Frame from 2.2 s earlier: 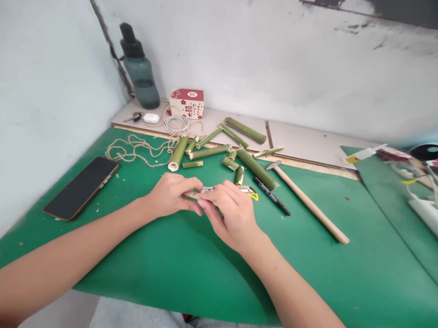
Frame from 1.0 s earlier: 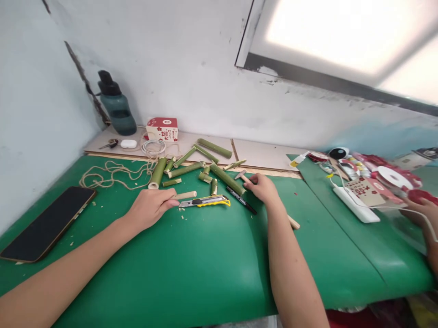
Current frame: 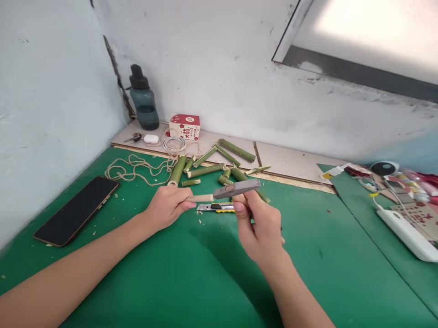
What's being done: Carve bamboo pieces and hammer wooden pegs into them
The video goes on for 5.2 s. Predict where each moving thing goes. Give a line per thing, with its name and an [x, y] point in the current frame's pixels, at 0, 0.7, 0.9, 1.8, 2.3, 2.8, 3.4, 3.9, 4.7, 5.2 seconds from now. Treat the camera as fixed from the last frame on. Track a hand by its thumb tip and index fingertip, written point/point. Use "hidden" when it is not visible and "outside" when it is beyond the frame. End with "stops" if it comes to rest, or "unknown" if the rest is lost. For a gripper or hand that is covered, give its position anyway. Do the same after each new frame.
wooden-handled hammer: [248, 200] [294, 197] [244, 203] [261, 200] [277, 208] [328, 213] [338, 216] [310, 203] [240, 207] [330, 223]
left hand: [195, 202]/[185, 205] [194, 199]/[186, 202] [194, 200]/[185, 202] [193, 201]/[185, 201] [195, 203]/[188, 202] [194, 202]/[186, 202] [192, 200]/[186, 200] [191, 198]/[185, 199] [195, 206]/[189, 196] [193, 204]/[187, 202]
right hand: [246, 202]/[242, 209] [268, 199]/[261, 205] [248, 203]/[245, 211] [260, 202]/[256, 212] [273, 206]/[266, 211] [281, 205]/[270, 213] [286, 205]/[274, 213] [280, 204]/[270, 210] [246, 204]/[245, 214] [293, 216]/[286, 214]

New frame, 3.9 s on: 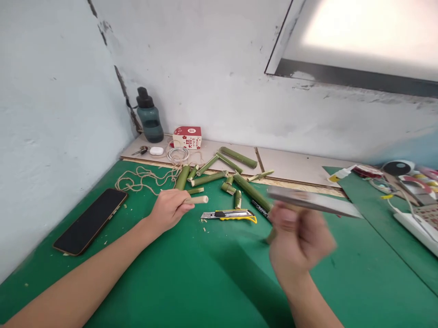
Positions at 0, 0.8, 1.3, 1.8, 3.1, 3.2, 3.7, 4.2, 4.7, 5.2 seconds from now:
wooden-handled hammer: [301, 209] [237, 213] [321, 227] [310, 224] [261, 239] [261, 237] [240, 251] [232, 256] [226, 253] [229, 231]
thin wooden-handled carving chisel: [195, 200] [197, 201] [199, 204] [196, 203] [212, 215] [213, 213] [204, 219] [204, 223] [208, 225] [205, 218]
left hand: [192, 205]/[187, 207] [196, 213]/[190, 204] [194, 211]/[189, 209] [192, 210]/[187, 211] [203, 225]/[194, 203] [202, 221]/[192, 199] [203, 222]/[193, 202] [205, 222]/[196, 206] [203, 220]/[195, 210] [204, 221]/[200, 212]
right hand: [274, 210]/[265, 216] [243, 210]/[243, 220] [286, 221]/[281, 220] [268, 217]/[262, 226] [232, 218]/[233, 222] [233, 217]/[234, 220] [221, 226]/[220, 227] [216, 230]/[214, 232] [214, 231]/[211, 232] [219, 224]/[215, 225]

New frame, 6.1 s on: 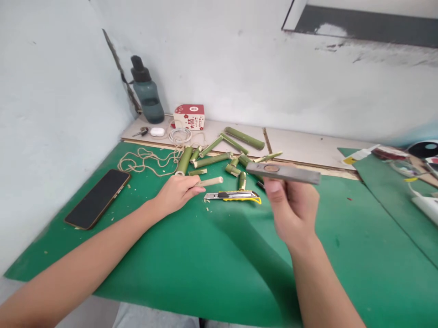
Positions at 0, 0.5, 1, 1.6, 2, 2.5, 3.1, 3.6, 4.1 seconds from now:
wooden-handled hammer: [281, 180] [329, 184] [265, 186] [251, 193] [236, 209] [278, 212] [251, 228] [238, 238] [253, 231]
thin wooden-handled carving chisel: [209, 182] [211, 184] [204, 182] [206, 192] [210, 200] [225, 189] [214, 200] [210, 205] [220, 198]
short bamboo piece: hidden hidden hidden hidden hidden [181, 187] [187, 188] [188, 192] [192, 186]
left hand: [205, 188]/[193, 193] [205, 191]/[194, 192] [204, 188]/[193, 192] [205, 193]/[193, 195] [208, 206]/[200, 201] [201, 190]/[189, 174] [202, 194]/[196, 180] [206, 200]/[198, 183] [204, 197]/[196, 188]
right hand: [270, 180]/[262, 180] [300, 179]/[284, 186] [264, 183]/[256, 190] [250, 188]/[246, 195] [215, 207]/[219, 201] [247, 193]/[250, 195] [225, 205]/[230, 205] [218, 216]/[221, 217] [230, 205]/[236, 206]

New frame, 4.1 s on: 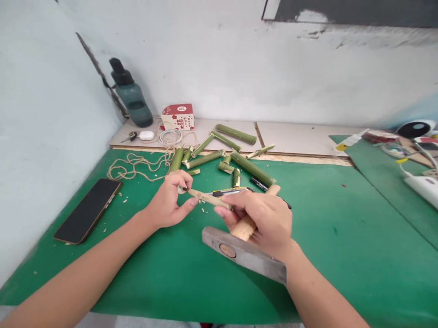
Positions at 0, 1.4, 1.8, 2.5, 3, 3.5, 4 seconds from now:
wooden-handled hammer: [243, 230] [234, 237] [230, 235] [227, 216] [228, 215] [227, 223] [224, 222]
left hand: [195, 199]/[186, 190] [200, 201]/[189, 191] [201, 203]/[191, 191] [200, 203]/[193, 195] [201, 204]/[191, 194] [198, 206]/[190, 189] [196, 207]/[189, 194]
right hand: [219, 204]/[225, 205] [215, 209]/[220, 217] [215, 209]/[218, 216] [211, 201]/[216, 204] [213, 199]/[214, 202] [213, 203]/[215, 206] [212, 203]/[213, 207]

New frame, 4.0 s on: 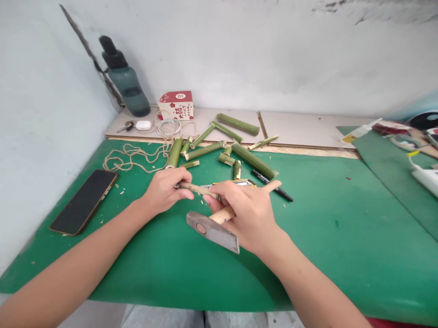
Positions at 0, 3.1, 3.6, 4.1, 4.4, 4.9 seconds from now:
wooden-handled hammer: [224, 215] [267, 172] [250, 187] [272, 182] [289, 179] [246, 221]
thin wooden-handled carving chisel: [201, 190] [193, 174] [198, 181] [194, 180] [202, 190] [203, 187]
left hand: [194, 199]/[187, 186] [192, 179]/[181, 187] [192, 182]/[182, 188] [190, 183]/[182, 188] [196, 193]/[187, 194] [200, 202]/[190, 177]
right hand: [211, 195]/[212, 199] [250, 178]/[246, 190] [255, 177]/[246, 186] unknown

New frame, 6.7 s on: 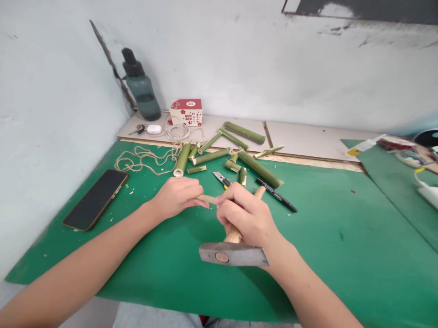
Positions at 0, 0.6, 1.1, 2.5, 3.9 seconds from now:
wooden-handled hammer: [234, 236] [238, 231] [239, 238] [239, 225] [233, 220]
left hand: [207, 205]/[197, 199] [212, 208]/[197, 194] [205, 209]/[202, 191] stops
right hand: [216, 212]/[219, 223] [222, 211]/[223, 221] [229, 212]/[226, 225] [229, 206]/[233, 222] [217, 204]/[211, 201]

